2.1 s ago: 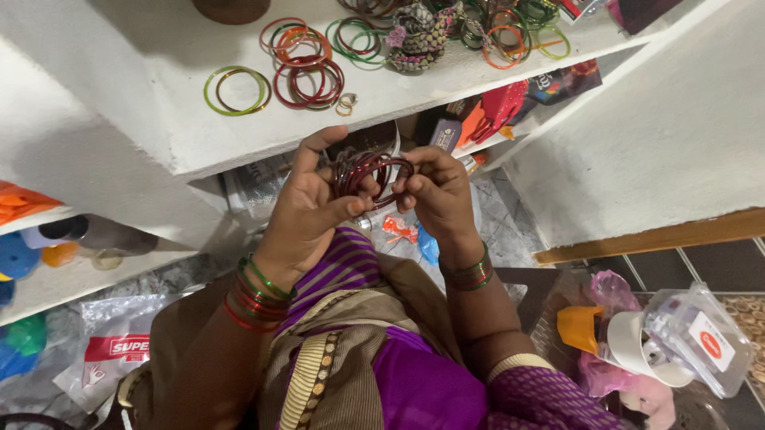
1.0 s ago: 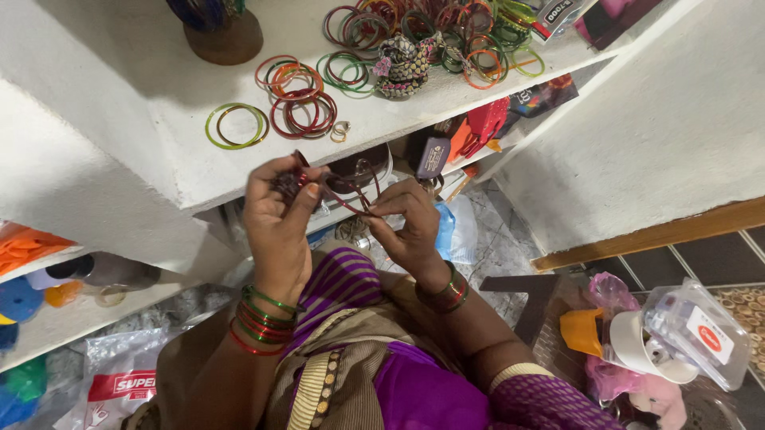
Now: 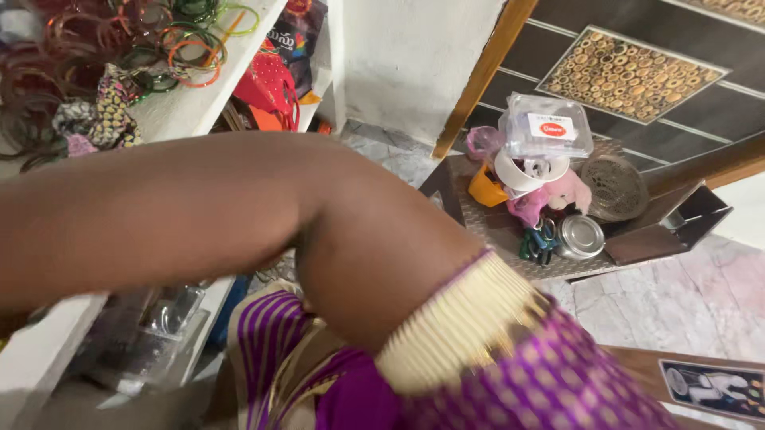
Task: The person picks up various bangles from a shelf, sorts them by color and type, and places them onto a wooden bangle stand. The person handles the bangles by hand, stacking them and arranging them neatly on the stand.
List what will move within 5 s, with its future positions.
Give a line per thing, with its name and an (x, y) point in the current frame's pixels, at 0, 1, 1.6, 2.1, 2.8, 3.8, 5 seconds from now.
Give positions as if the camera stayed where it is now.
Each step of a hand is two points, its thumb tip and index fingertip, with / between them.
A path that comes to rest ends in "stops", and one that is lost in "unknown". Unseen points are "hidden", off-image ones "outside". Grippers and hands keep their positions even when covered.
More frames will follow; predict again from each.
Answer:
patterned maroon bangle stack: (238, 213) (257, 198) (297, 232) (278, 231) (250, 233) (312, 243) (297, 226)
plain dark red bangle set: hidden (271, 186) (304, 230) (315, 231) (311, 227) (287, 245) (293, 228)
left hand: (71, 300)/(42, 294) (284, 207)/(261, 177) (317, 259)/(294, 187) (304, 251)/(286, 190) (248, 226)/(245, 196) (309, 250)/(316, 225) (308, 234)/(295, 190)
right hand: (46, 321)/(30, 296) (344, 158)/(335, 127) (329, 266)/(291, 196) (329, 263)/(307, 192) (338, 257)/(314, 180) (311, 272)/(284, 218) (350, 113)/(350, 103)

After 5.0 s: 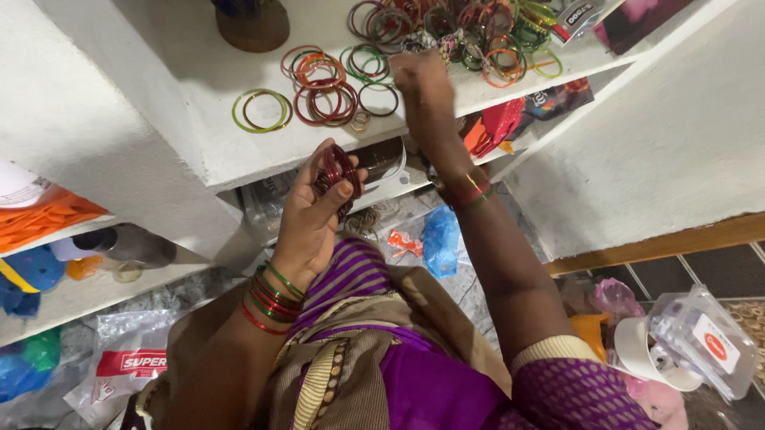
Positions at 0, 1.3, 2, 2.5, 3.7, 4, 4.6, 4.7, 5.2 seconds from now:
patterned maroon bangle stack: (335, 179) (355, 192) (319, 207) (264, 209) (341, 188) (350, 181) (370, 166) (363, 164) (391, 212)
plain dark red bangle set: (347, 171) (372, 189) (329, 180) (227, 118) (232, 123) stops
left hand: (347, 187)/(334, 145) (381, 208)/(369, 173) (305, 180)/(324, 162) (200, 181)/(266, 162) (366, 231)/(371, 233) (387, 250)/(383, 252) (387, 210)/(377, 185) (377, 209)/(374, 190) (394, 230)/(389, 224)
right hand: (396, 72)/(398, 61) (383, 221)/(359, 164) (336, 210)/(309, 150) (250, 145)/(205, 88) (391, 157)/(365, 141) (356, 202)/(353, 205) (372, 153)/(365, 154) (374, 149)/(364, 147) (363, 188)/(356, 197)

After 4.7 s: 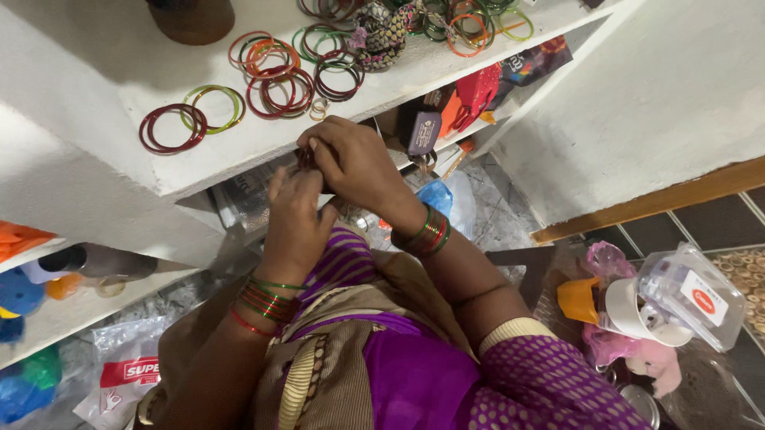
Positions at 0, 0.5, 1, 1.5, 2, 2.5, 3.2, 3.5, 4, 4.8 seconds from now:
patterned maroon bangle stack: (308, 159) (346, 205) (328, 199) (309, 193) (302, 198) (279, 181) (275, 186) (288, 181) (288, 177) (303, 187)
left hand: (332, 203)/(325, 184) (352, 223)/(348, 218) (335, 213)/(338, 209) (312, 206)/(311, 203) (311, 212)/(315, 206) (306, 208)/(313, 205) (209, 153)/(309, 161) (246, 150)/(313, 165) (281, 175)/(313, 165) (303, 208)/(309, 154)
right hand: (315, 143)/(306, 141) (313, 183)/(308, 194) (292, 168)/(290, 175) (262, 157)/(260, 165) (243, 170)/(242, 184) (248, 135)/(248, 176) (299, 225)/(253, 167) (300, 225)/(262, 168) (299, 214)/(267, 152) (308, 200)/(273, 152)

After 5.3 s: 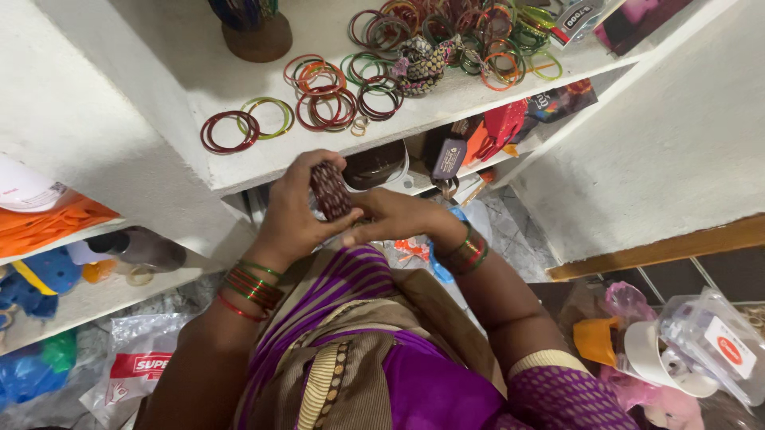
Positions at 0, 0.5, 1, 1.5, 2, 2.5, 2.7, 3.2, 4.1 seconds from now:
patterned maroon bangle stack: (330, 191) (327, 188) (329, 182) (330, 178) (324, 174) (319, 184) (320, 188) (334, 143) outside
left hand: (360, 214)/(333, 158) (358, 216)/(326, 157) (356, 222)/(312, 139) (357, 217)/(330, 157) (349, 213)/(326, 151) (334, 193)/(333, 163) (334, 189)/(339, 166) (343, 131)/(349, 120) (270, 27)/(278, 3)
right hand: (349, 240)/(337, 209) (325, 186)/(305, 157) (331, 197)/(322, 156) (329, 193)/(320, 137) (324, 197)/(308, 142) (334, 219)/(307, 154) (329, 219)/(299, 161) (328, 173)/(310, 102) outside

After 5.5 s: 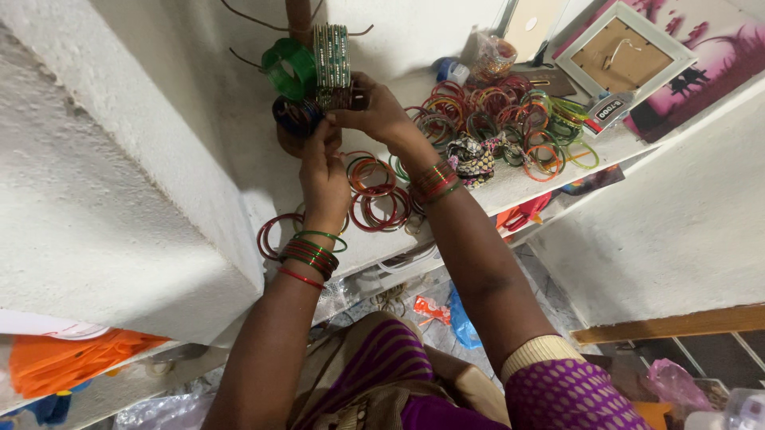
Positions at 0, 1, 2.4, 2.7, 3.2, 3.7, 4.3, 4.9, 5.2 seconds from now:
red bangle bunch: (380, 208) (380, 208) (386, 211) (371, 202) (357, 201) (367, 208) (370, 203) (360, 196) (354, 201)
left hand: (334, 155)/(329, 118) (357, 160)/(362, 153) (399, 234)/(389, 227) (378, 223)/(370, 220) (384, 228)/(372, 224) (390, 233)/(382, 219) (387, 227)/(377, 224) (362, 228)/(354, 228) (367, 233)/(359, 231)
right hand: (331, 120)/(332, 78) (438, 156)/(442, 112) (462, 210)/(463, 204) (453, 203)/(455, 197) (439, 196)/(442, 191) (448, 217)/(453, 210) (447, 203)/(452, 197) (389, 229)/(394, 220) (378, 236)/(382, 225)

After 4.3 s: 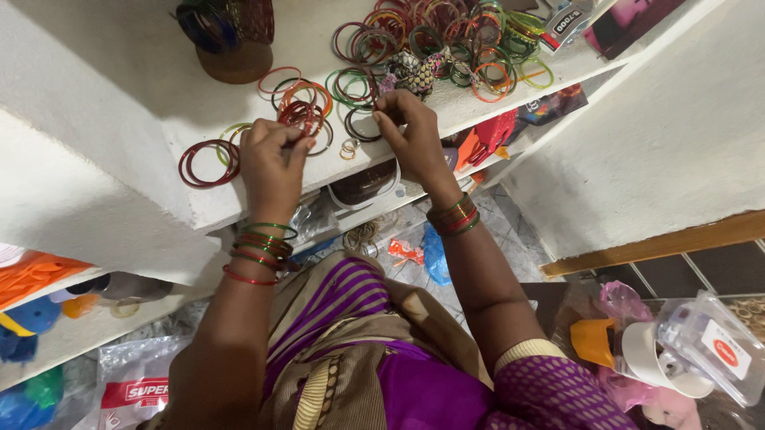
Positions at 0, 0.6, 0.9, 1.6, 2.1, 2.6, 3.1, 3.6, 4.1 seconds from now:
red bangle bunch: (300, 121) (283, 110) (272, 114) (279, 119) (280, 115) (271, 117) (277, 129) (290, 135) (297, 126)
left hand: (312, 141)/(301, 138) (281, 139)/(273, 139) (284, 143)/(275, 141) (286, 146)/(276, 141) (287, 145)/(275, 141) (289, 144)/(279, 144) (303, 158)/(295, 153) (309, 164)/(301, 161) (301, 158)/(297, 148)
right hand: (377, 115)/(382, 109) (307, 138)/(313, 128) (294, 145)/(298, 134) (308, 124)/(312, 123) (316, 108)/(317, 94) (293, 151)/(292, 113) (293, 167)/(287, 96) (299, 171)/(285, 107) (309, 152)/(302, 82)

